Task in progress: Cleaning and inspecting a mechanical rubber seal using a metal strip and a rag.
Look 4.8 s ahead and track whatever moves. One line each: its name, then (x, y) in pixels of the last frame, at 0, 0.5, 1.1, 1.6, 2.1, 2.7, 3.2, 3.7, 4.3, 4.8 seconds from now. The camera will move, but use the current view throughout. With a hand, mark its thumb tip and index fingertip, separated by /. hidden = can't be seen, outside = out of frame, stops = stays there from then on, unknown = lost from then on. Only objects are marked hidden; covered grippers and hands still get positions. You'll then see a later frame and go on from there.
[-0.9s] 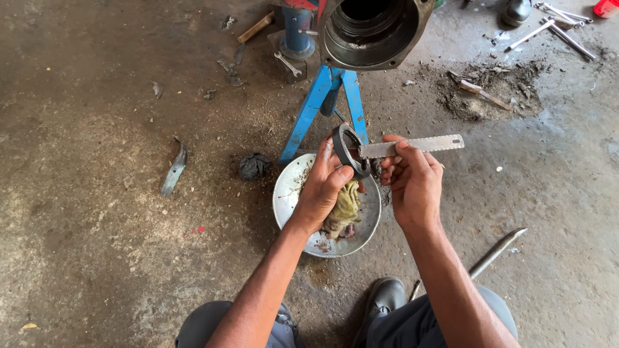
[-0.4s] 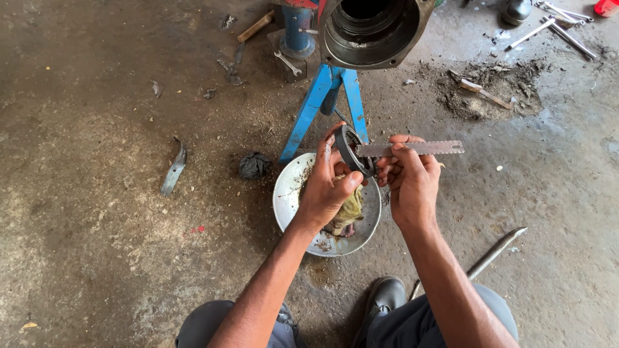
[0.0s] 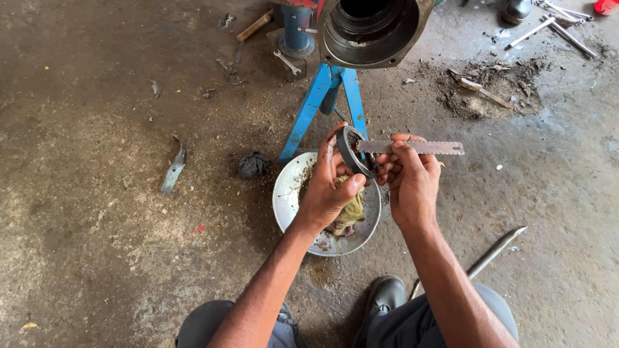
dirty yellow rag: (346, 210) (346, 210) (345, 211) (346, 208) (343, 210) (341, 208) (341, 211) (340, 209) (337, 208) (333, 210)
left hand: (362, 179)/(341, 122) (361, 179)/(340, 123) (355, 175)/(345, 125) (364, 181)/(343, 123) (354, 173)/(348, 127) (342, 164)/(355, 136) (349, 178)/(351, 127) (343, 172)/(354, 134) (334, 158)/(355, 149) (326, 150)/(361, 165)

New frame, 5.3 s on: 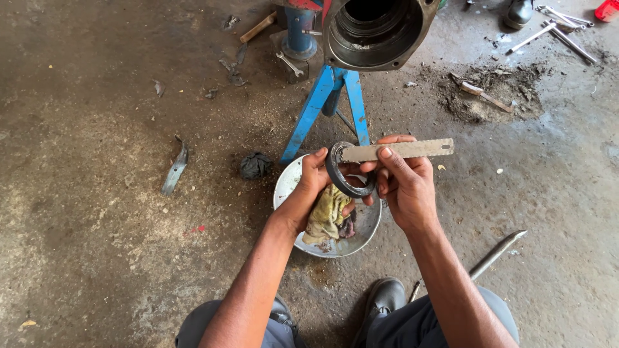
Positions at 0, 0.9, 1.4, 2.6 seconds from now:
serrated metal strip: (398, 150) (398, 153) (425, 145) (417, 144)
left hand: (320, 145)/(367, 165) (329, 151)/(357, 162) (320, 150)/(364, 161) (338, 172)/(361, 163)
right hand: (388, 151)/(384, 143) (388, 155)/(381, 149) (419, 141)/(415, 139) (409, 140)/(404, 141)

